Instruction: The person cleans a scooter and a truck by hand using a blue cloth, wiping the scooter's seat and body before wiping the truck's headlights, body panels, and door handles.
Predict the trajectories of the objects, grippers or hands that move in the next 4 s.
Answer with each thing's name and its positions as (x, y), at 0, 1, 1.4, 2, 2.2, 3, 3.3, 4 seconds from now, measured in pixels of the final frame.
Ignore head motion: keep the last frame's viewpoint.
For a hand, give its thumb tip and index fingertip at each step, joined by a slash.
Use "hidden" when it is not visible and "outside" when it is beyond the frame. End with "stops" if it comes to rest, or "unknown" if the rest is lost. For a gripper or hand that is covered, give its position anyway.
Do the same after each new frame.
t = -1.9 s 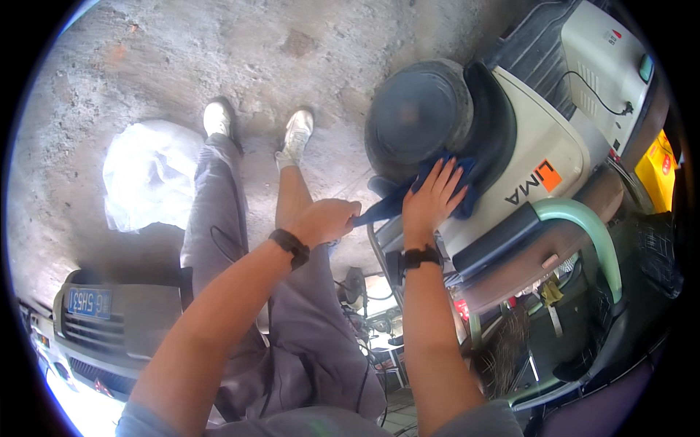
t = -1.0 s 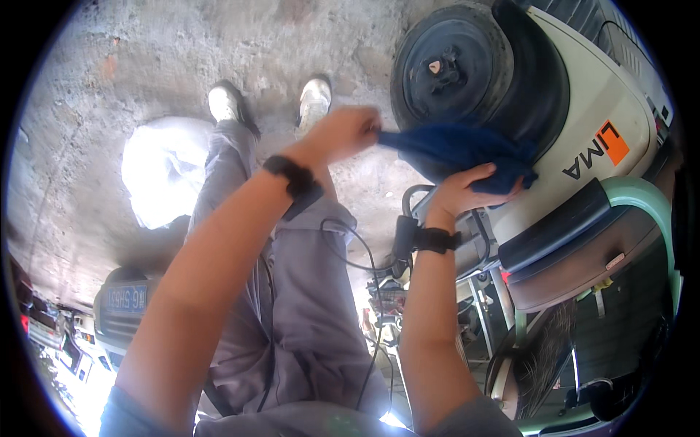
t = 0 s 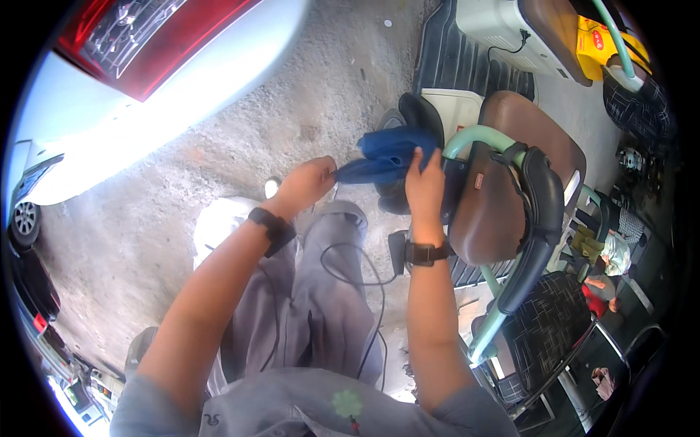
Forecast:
blue cleaning cloth: (390, 155) (439, 127) (437, 122) (471, 32) outside outside outside outside
left hand: (331, 177)/(332, 170) (426, 148)/(425, 143) (420, 143)/(419, 138) (437, 61)/(434, 56) (451, 24)/(458, 11) outside outside outside
right hand: (418, 147)/(429, 147) (459, 134)/(457, 136) (467, 133)/(462, 132) (497, 47)/(489, 35) (543, 23)/(541, 10) (547, 3)/outside (578, 1)/outside outside

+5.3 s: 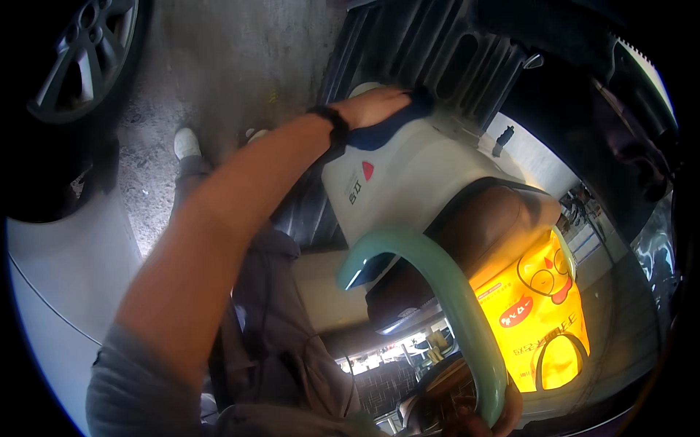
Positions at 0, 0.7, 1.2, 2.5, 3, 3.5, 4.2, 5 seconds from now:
blue cleaning cloth: (388, 123) (365, 196) (340, 154) (436, 198) hidden (675, 238) (596, 426) outside
left hand: (406, 108)/(417, 108) (353, 227)/(376, 211) (334, 172)/(342, 139) (429, 217)/(437, 196) unknown
right hand: (461, 414)/(466, 407) (469, 422)/(463, 427) (470, 424)/(469, 426) (450, 393)/(450, 394) (449, 371)/(456, 362) (441, 374)/(446, 365) (435, 362)/(441, 354) outside

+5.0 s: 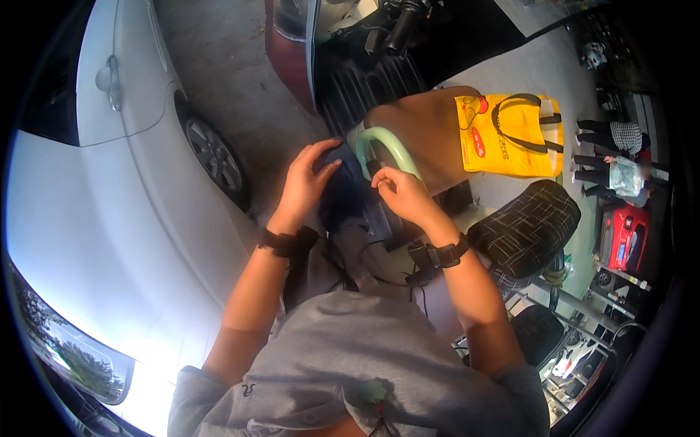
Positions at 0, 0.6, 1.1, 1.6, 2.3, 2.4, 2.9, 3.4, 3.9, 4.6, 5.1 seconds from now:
blue cleaning cloth: (340, 177) (297, 242) (305, 375) outside outside outside outside outside outside outside outside
left hand: (338, 164)/(336, 144) (290, 238)/(284, 228) (306, 381)/(295, 374) outside outside outside outside outside outside outside outside
right hand: (372, 191)/(373, 170) (339, 233)/(335, 220) (323, 324)/(313, 321) outside outside outside outside outside outside outside outside

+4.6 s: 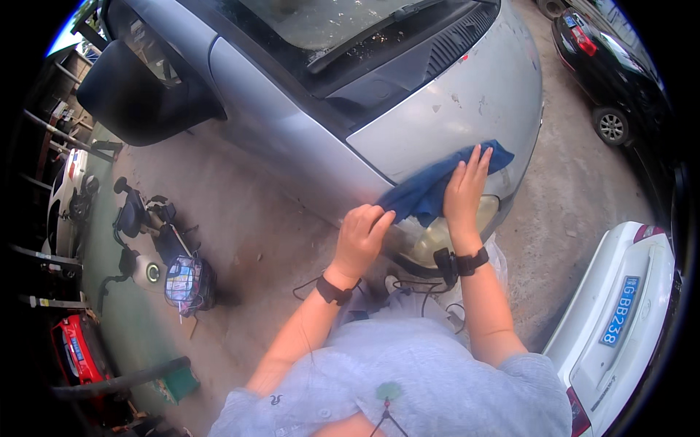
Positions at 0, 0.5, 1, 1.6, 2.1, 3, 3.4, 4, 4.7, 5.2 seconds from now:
blue cleaning cloth: (437, 184) (266, 129) (254, 103) (150, 119) (221, 117) (401, 194) (455, 225) (478, 239) (429, 262) (382, 266)
left hand: (376, 220)/(378, 212) (234, 166)/(222, 156) (248, 166)/(243, 151) (138, 165)/(140, 157) (230, 153)/(239, 151) (343, 202)/(346, 196) (411, 240)/(423, 239) (447, 254)/(458, 250) (368, 265)/(379, 263) (384, 261)/(390, 258)
right hand: (455, 162)/(474, 143) (269, 131)/(263, 90) (241, 106)/(218, 77) (140, 73)/(150, 34) (209, 117)/(186, 96) (413, 182)/(441, 166) (466, 207)/(484, 205) (476, 218)/(487, 213) (447, 255)/(464, 250) (367, 273)/(361, 269)

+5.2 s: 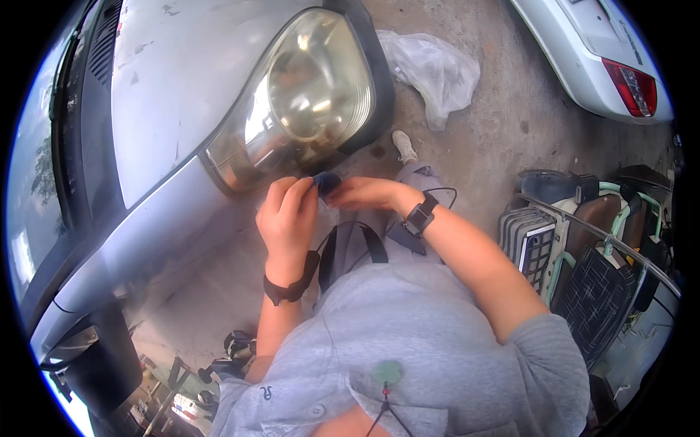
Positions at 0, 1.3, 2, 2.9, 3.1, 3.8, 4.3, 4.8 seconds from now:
blue cleaning cloth: (327, 184) (371, 89) (361, 33) (357, 33) (369, 63) (386, 98) (380, 105) (335, 157)
left hand: (309, 186)/(305, 180) (357, 140)/(356, 110) (360, 85)/(350, 58) (371, 75)/(364, 50) (375, 81)/(372, 57) (383, 108)/(386, 100) (376, 168)/(385, 158) (302, 224)/(307, 214)
right hand: (333, 199)/(331, 201) (370, 99)/(377, 84) (355, 40)/(357, 32) (349, 47)/(354, 33) (351, 72)/(360, 69) (375, 109)/(379, 102) (376, 116)/(388, 100) (336, 149)/(350, 121)

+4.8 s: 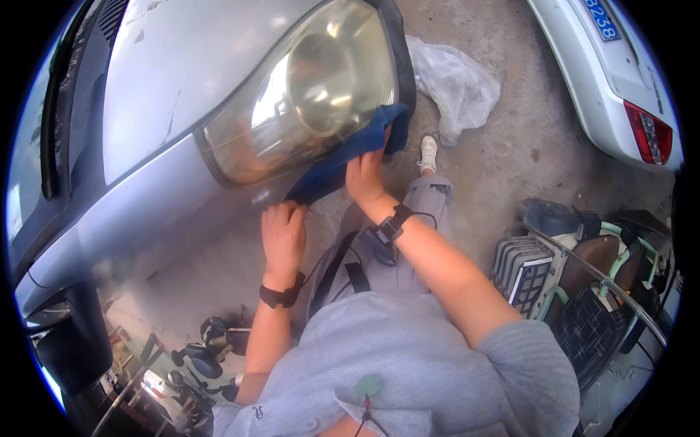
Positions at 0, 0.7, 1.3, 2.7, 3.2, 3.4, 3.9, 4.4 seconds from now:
blue cleaning cloth: (348, 155) (245, 165) (300, 168) (281, 198) (272, 188) (263, 198) (264, 204) (230, 198)
left hand: (301, 222)/(308, 212) (271, 230)/(269, 225) (311, 202)/(286, 187) (326, 218)/(311, 215) (343, 174)/(334, 168) (316, 193)/(309, 185) (302, 223)/(300, 215) (258, 247)/(254, 243)
right hand: (351, 147)/(370, 120) (279, 195)/(248, 199) (319, 186)/(308, 186) (293, 193)/(270, 203) (271, 183)/(255, 188) (263, 187)/(252, 192) (264, 188)/(257, 187) (242, 194)/(238, 192)

